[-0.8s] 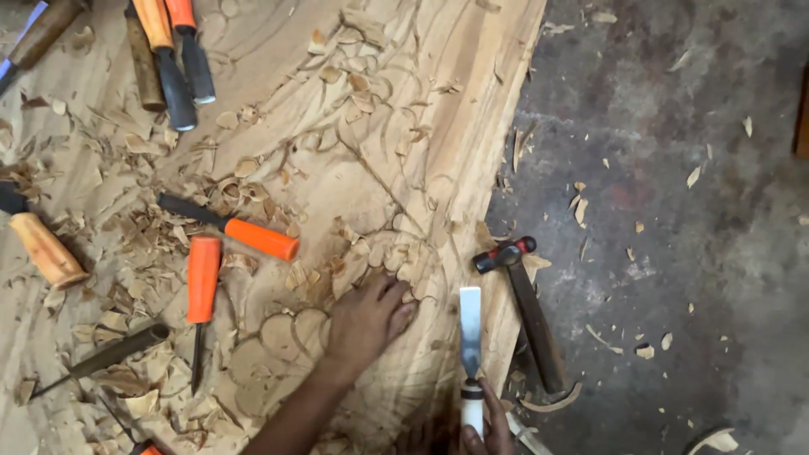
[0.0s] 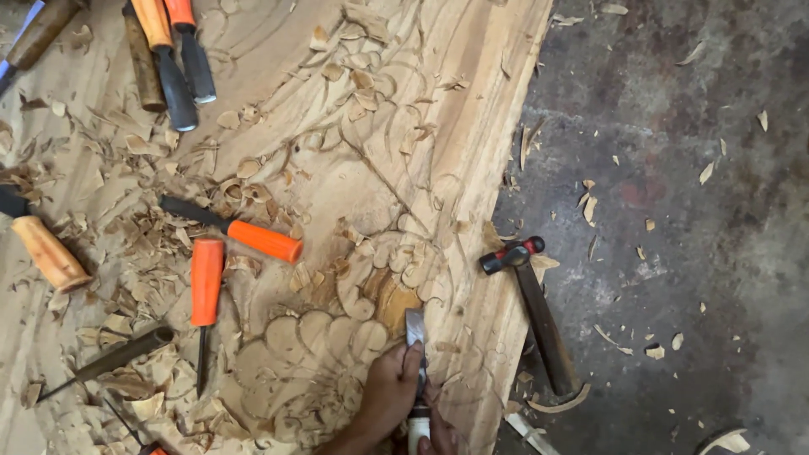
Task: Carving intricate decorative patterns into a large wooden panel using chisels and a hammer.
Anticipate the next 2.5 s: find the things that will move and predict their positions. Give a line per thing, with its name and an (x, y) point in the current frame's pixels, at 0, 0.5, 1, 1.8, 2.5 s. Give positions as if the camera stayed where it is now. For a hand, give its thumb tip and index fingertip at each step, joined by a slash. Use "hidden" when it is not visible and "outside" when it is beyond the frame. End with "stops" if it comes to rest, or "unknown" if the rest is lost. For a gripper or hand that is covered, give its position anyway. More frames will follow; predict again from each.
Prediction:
white-handled wide chisel: (418, 394) (399, 378) (404, 386) (413, 392) (399, 387)
left hand: (420, 347)/(425, 364) (410, 324)/(410, 347) (404, 351)/(412, 369) (424, 334)/(420, 355) (393, 347)/(404, 360)

